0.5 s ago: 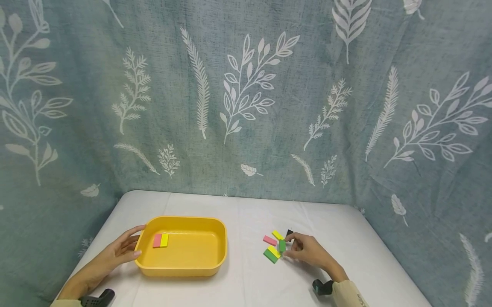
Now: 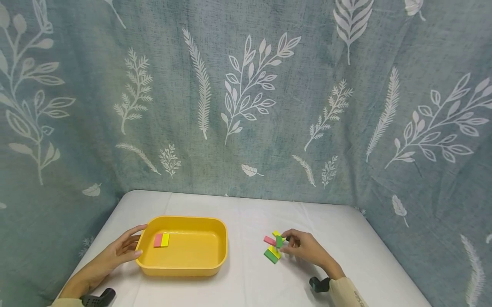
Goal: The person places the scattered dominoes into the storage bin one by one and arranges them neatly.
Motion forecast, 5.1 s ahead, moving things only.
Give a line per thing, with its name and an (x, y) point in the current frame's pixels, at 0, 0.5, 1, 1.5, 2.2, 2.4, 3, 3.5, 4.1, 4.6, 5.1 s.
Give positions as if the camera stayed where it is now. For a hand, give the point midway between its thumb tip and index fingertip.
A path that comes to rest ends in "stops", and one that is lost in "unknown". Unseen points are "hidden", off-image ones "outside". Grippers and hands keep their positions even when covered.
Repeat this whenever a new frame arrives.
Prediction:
green domino: (279, 242) (271, 237) (265, 232) (258, 229) (246, 225) (242, 224) (228, 223) (215, 224) (204, 225) (196, 226) (189, 226)
right hand: (285, 240) (278, 236) (272, 232) (265, 228) (253, 225) (250, 224) (237, 223) (224, 223) (213, 224) (205, 225) (199, 224)

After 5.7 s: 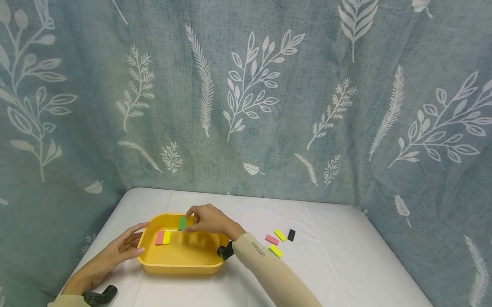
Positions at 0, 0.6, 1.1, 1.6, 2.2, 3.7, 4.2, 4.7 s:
green domino: (182, 223) (177, 229) (174, 234) stops
right hand: (192, 222) (187, 227) (185, 233) (184, 236) (184, 233) (246, 217) (274, 220) (294, 225)

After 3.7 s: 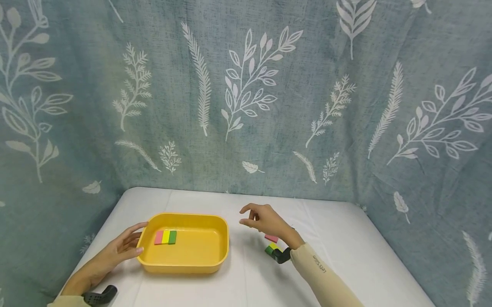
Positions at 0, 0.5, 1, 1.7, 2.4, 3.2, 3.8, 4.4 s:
black domino: (290, 233) (290, 233) (290, 233) (290, 233) (290, 231) (292, 231) (291, 228) (285, 224)
right hand: (245, 216) (273, 219) (293, 224) (300, 227) (297, 230) (298, 230) (297, 227) (290, 224)

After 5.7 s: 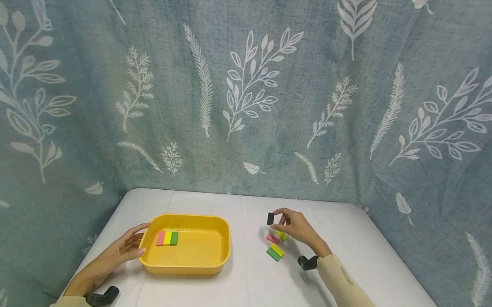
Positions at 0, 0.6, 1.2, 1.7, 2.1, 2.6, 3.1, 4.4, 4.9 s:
black domino: (271, 218) (261, 214) (249, 214) (238, 213) (226, 214) (214, 217) (202, 220) (189, 221) (184, 228)
right hand: (277, 218) (268, 215) (256, 214) (246, 213) (235, 214) (222, 216) (211, 219) (199, 220) (194, 226)

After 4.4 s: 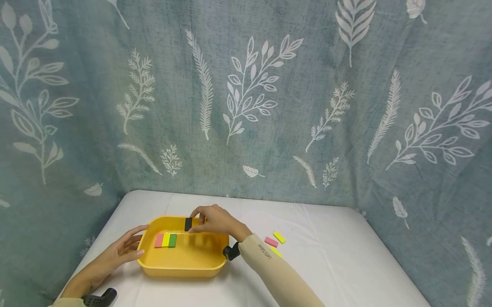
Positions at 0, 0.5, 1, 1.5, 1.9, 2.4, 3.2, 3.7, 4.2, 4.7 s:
black domino: (188, 223) (182, 230) (180, 235) (179, 239) stops
right hand: (198, 222) (193, 228) (191, 234) (189, 237) (189, 237) (190, 232) (231, 221) (257, 229) (275, 240) (282, 248)

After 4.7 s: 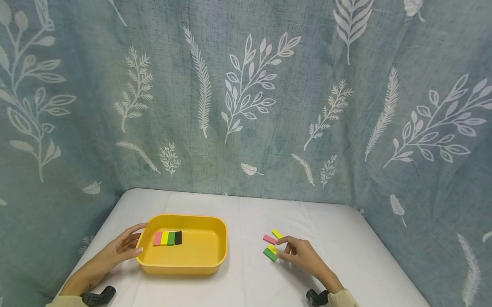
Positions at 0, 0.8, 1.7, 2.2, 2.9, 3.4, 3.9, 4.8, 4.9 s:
yellow domino: (273, 249) (274, 251) (272, 250) (272, 252) (273, 249) (268, 241) (260, 236) (243, 231) (242, 231)
right hand: (281, 246) (282, 252) (278, 248) (279, 249) (279, 247) (274, 239) (267, 235) (250, 231) (248, 230)

